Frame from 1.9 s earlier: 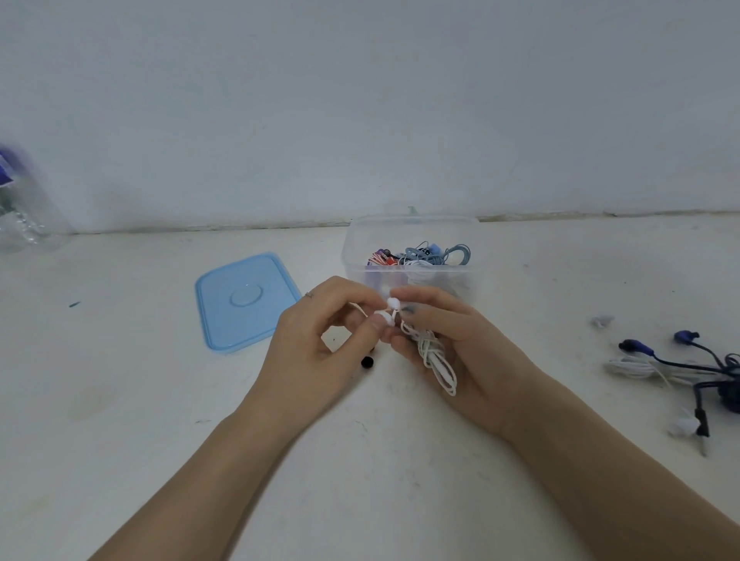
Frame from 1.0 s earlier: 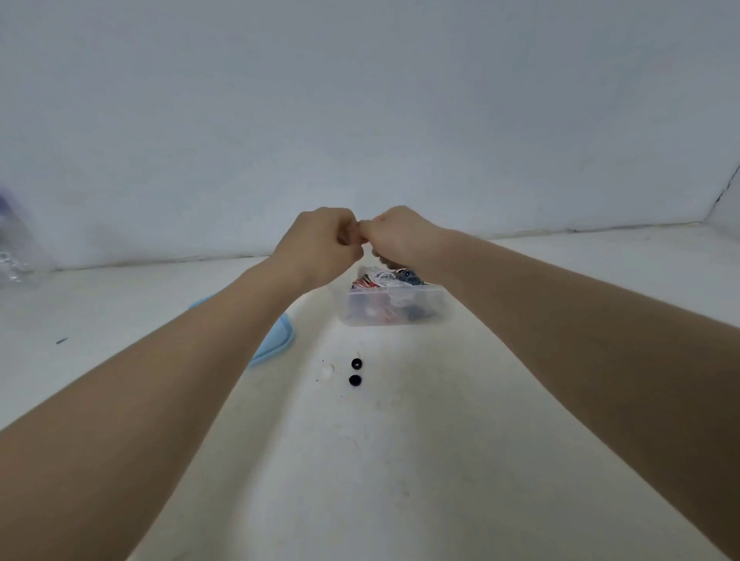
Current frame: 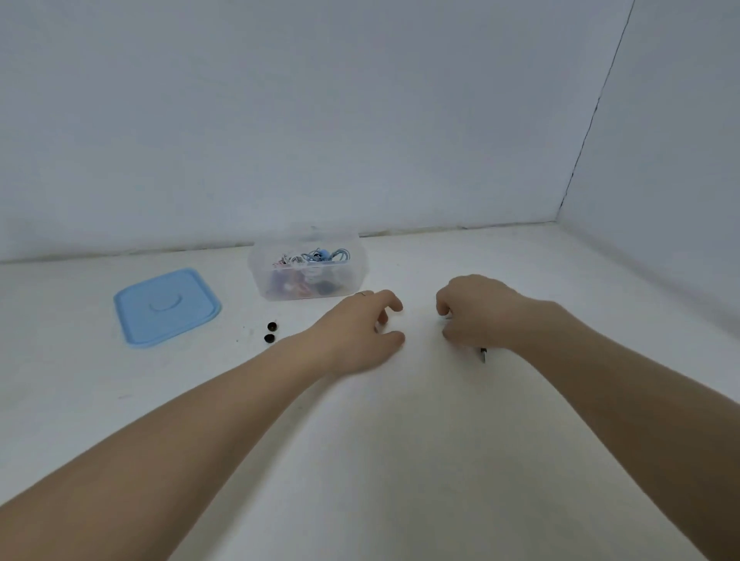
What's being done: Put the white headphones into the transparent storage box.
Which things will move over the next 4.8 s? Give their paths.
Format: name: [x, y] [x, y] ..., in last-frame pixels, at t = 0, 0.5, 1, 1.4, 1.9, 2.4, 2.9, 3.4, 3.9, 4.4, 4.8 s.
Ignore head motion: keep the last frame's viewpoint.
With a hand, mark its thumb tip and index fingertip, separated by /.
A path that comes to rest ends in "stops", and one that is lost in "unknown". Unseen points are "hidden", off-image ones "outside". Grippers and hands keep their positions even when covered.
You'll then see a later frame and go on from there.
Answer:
white headphones: [436, 308] [407, 298] [334, 310] [331, 291] [319, 292] [334, 318] [330, 313] [327, 317] [328, 309] [328, 313] [323, 305]
white ear tip: [247, 331] [247, 331] [247, 331] [247, 331] [247, 331] [247, 331] [247, 331] [247, 331] [247, 331] [257, 321] [283, 314]
left hand: [401, 332]/[403, 307] [374, 324]/[377, 277] [330, 325]/[338, 295] [310, 298]/[316, 290] [308, 305]/[311, 289] [284, 300]/[288, 303] [288, 281]/[289, 302] [278, 297]/[278, 296] [230, 298]/[250, 299] [255, 322]/[254, 319] [282, 321]/[277, 311]
right hand: [459, 325]/[455, 317] [409, 262]/[401, 265] [328, 293]/[317, 296] [317, 276]/[307, 277] [318, 286]/[304, 279] [295, 298]/[290, 301] [300, 301]/[292, 295] [303, 300]/[287, 296] [300, 297]/[291, 293] [301, 295]/[299, 303] [300, 299]/[295, 301]

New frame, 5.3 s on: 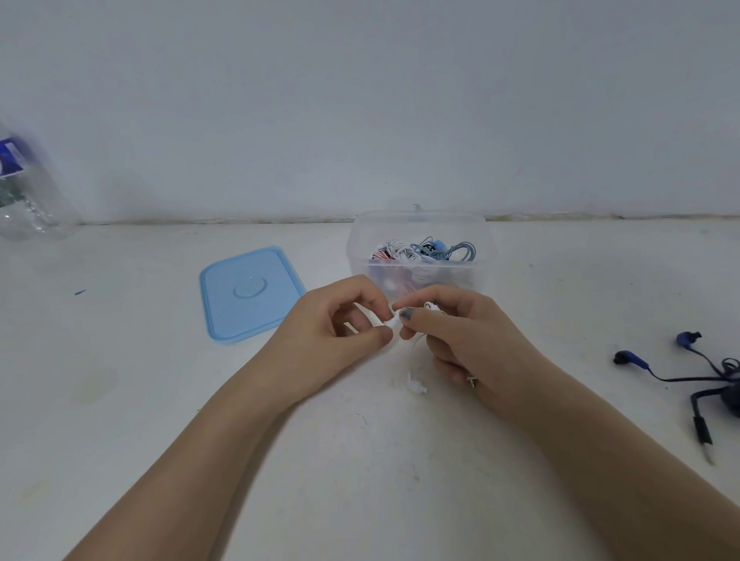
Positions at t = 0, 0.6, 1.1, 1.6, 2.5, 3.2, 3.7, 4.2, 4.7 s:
white ear tip: [390, 324] [394, 324] [396, 323] [397, 323] [395, 318] [398, 314] [400, 314] stops
left hand: [390, 330]/[386, 319] [391, 333]/[387, 323] [396, 335]/[392, 323] [397, 339]/[393, 321] [393, 332]/[396, 318] [396, 320]/[400, 311] [397, 325]/[402, 314] [399, 324]/[401, 316] [409, 325]/[400, 314]
right hand: [406, 313]/[396, 312] [408, 316]/[406, 317] [409, 318]/[406, 319] [411, 319]/[408, 320] [410, 315]/[412, 316] stops

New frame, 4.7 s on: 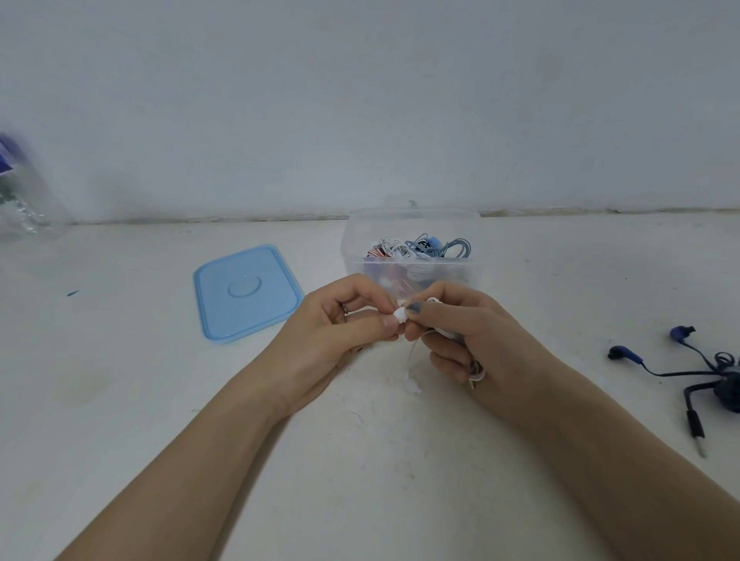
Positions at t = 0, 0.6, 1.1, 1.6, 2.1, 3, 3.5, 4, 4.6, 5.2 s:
white headphones: [446, 332] [450, 329] [453, 329] [445, 330] [451, 333] [418, 336] [416, 326] stops
white ear tip: [399, 315] [404, 305] [409, 306] [401, 306] [418, 289] hidden hidden hidden hidden hidden
left hand: [403, 323]/[393, 313] [403, 309]/[403, 305] [404, 306]/[417, 300] [384, 288]/[401, 293] [412, 349]/[407, 336] [369, 310]/[385, 299] [358, 311]/[374, 290] [359, 326]/[372, 328] [376, 309]/[381, 305] [377, 315]/[384, 307]
right hand: [409, 310]/[411, 315] [412, 303]/[413, 311] [411, 300]/[417, 314] [407, 301]/[402, 312] [416, 290]/[411, 292] [387, 301]/[385, 323] [395, 302]/[393, 313] stops

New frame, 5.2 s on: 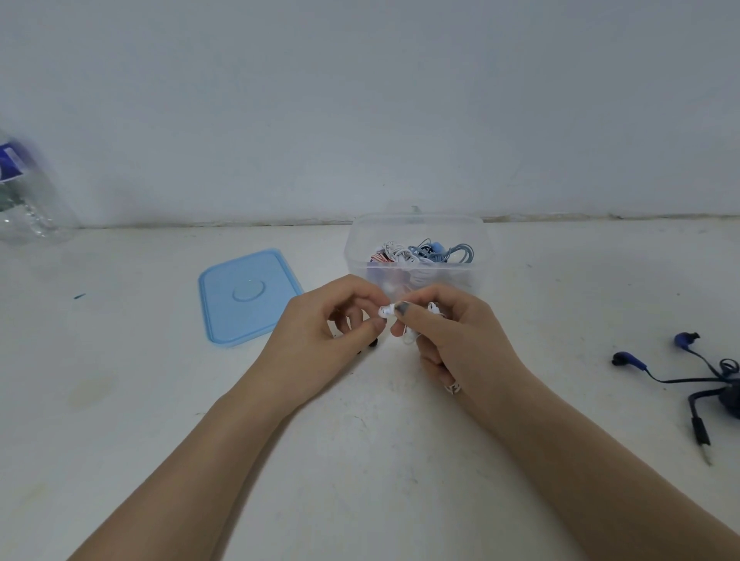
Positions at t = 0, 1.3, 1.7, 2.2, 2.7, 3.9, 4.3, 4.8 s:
white headphones: [421, 333] [446, 344] [446, 344] [439, 347] [449, 345] [443, 344] [465, 259] [448, 254]
white ear tip: [383, 312] [395, 311] [397, 310] [390, 313] [404, 311] [403, 302] hidden hidden
left hand: [380, 320]/[388, 312] [387, 313]/[394, 309] [392, 310]/[387, 309] [387, 318]/[377, 318] [399, 310]/[389, 311] [406, 308]/[410, 293] [406, 220]/[406, 230] [432, 235]/[440, 242]
right hand: [402, 307]/[400, 317] [406, 311]/[426, 319] [405, 310]/[425, 318] [399, 314]/[421, 321] [411, 314]/[432, 323] [408, 306]/[400, 298] [425, 234]/[432, 231] [478, 200]/[452, 194]

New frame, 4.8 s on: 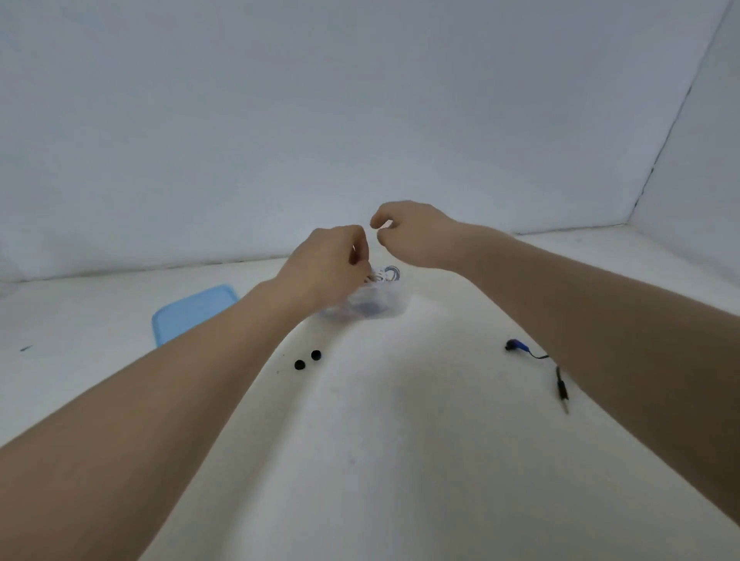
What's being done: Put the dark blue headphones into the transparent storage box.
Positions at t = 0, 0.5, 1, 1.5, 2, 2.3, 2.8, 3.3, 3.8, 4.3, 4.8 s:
dark blue headphones: [550, 363] [578, 386] [467, 354] [380, 381] [362, 373] [355, 371] [353, 368] [360, 368] stops
black ear tip: [316, 355] [316, 355] [316, 355] [316, 355] [325, 339] [326, 337] [324, 333] [326, 333] [327, 328] [324, 331] [321, 333]
left hand: [357, 260]/[364, 265] [428, 358]/[421, 339] [370, 319]/[389, 315] [295, 351]/[311, 338] [326, 343]/[324, 340] [331, 344]/[326, 338] [326, 343]/[325, 333] [327, 344]/[328, 331] [323, 337]/[331, 325] [320, 339]/[325, 331] [317, 339]/[320, 332]
right hand: [389, 230]/[371, 226] [547, 358]/[538, 354] [451, 292]/[431, 277] [357, 336]/[350, 330] [344, 332]/[331, 323] [340, 331]/[330, 322] [341, 324]/[325, 321] [339, 326]/[334, 328] [339, 322]/[340, 327] [335, 327]/[339, 332] [332, 331]/[335, 333]

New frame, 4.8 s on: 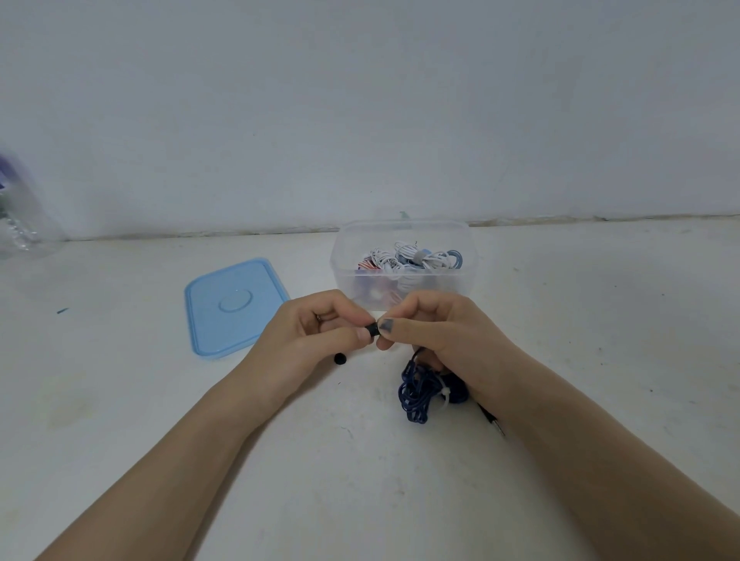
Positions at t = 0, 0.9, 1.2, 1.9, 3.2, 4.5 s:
dark blue headphones: [430, 390] [429, 389] [426, 392] [426, 387] [425, 388] [412, 387]
black ear tip: [372, 330] [374, 326] [371, 330] [374, 319] [381, 314] [395, 303]
left hand: [365, 335]/[370, 327] [374, 329]/[370, 327] [375, 336]/[364, 332] [358, 304]/[373, 318] [380, 320]/[377, 324] [379, 341]/[374, 311]
right hand: [384, 326]/[387, 329] [384, 321]/[386, 330] [381, 328]/[379, 337] [386, 319]/[385, 331] [393, 331]/[375, 328] [402, 323]/[386, 303]

